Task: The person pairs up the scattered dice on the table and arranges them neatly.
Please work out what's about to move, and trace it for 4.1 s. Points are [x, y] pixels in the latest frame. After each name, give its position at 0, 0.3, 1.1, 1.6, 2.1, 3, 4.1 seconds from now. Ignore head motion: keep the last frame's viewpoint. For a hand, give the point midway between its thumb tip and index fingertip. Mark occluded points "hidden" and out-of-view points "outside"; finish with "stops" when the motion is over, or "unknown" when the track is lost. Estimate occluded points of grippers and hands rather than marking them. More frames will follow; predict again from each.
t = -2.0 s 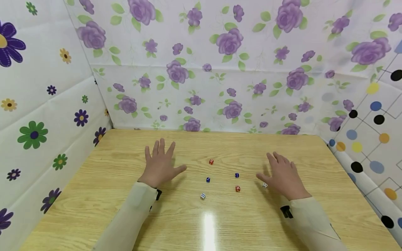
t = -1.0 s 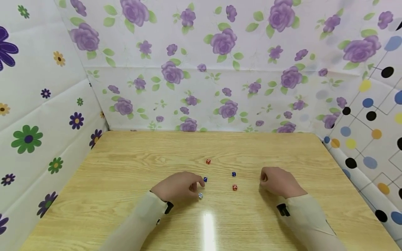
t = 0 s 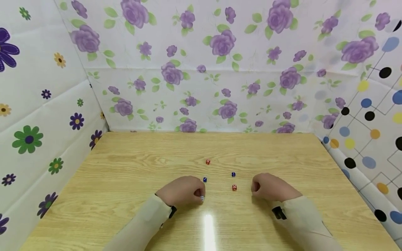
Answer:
white die: [202, 198] [204, 199] [204, 198] [203, 201] [203, 201] [206, 203] [209, 204]
white die: hidden hidden [250, 193] [250, 197] [249, 196] [246, 201] [239, 205]
right hand: [251, 190] [250, 191] [246, 191] [246, 195] [245, 194] [243, 198] [237, 201]

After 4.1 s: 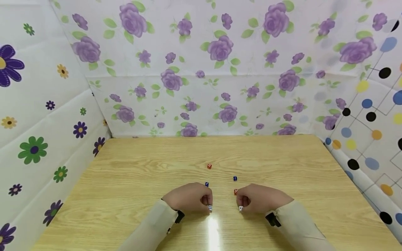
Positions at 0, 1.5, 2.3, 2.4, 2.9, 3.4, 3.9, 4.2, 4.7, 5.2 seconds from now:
white die: [210, 208] [214, 211] [215, 213] [216, 214] [217, 216] [218, 219] [219, 221] [221, 222] stops
white die: [241, 208] [238, 210] [234, 212] [233, 212] [232, 215] [231, 216] [230, 219] [228, 221] stops
left hand: [206, 206] [208, 209] [211, 211] [211, 211] [213, 214] [213, 216] [214, 219] [215, 221] stops
right hand: [238, 205] [236, 207] [232, 210] [232, 210] [231, 213] [230, 214] [230, 216] [228, 219] stops

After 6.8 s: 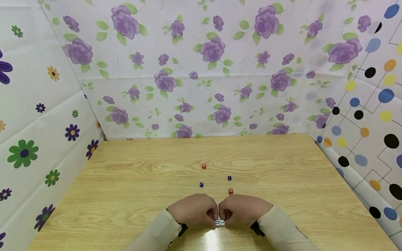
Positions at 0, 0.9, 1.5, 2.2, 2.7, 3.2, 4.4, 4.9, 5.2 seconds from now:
left hand: [212, 222] [207, 193] [197, 171] [197, 176] [198, 180] [197, 180] [199, 184] [197, 183] unknown

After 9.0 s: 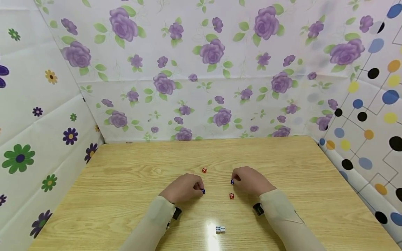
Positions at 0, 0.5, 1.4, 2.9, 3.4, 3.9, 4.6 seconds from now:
blue die: [203, 191] [204, 191] [205, 191] [210, 190] [212, 191] stops
blue die: [232, 182] [231, 184] [227, 185] [225, 187] [224, 188] stops
left hand: [200, 190] [201, 190] [202, 190] [206, 189] [209, 189] stops
right hand: [230, 179] [227, 182] [224, 183] [222, 186] stops

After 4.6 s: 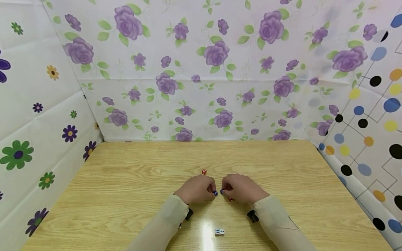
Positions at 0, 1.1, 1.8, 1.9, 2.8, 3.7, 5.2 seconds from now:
red die: [231, 199] [231, 199] [231, 199] [231, 199] [231, 199] [233, 201] [234, 181]
left hand: [212, 192] [213, 192] [213, 192] [212, 191] [200, 172] [203, 174] [204, 174]
right hand: [221, 190] [220, 192] [220, 193] [220, 192] [230, 191] [230, 198] [231, 181]

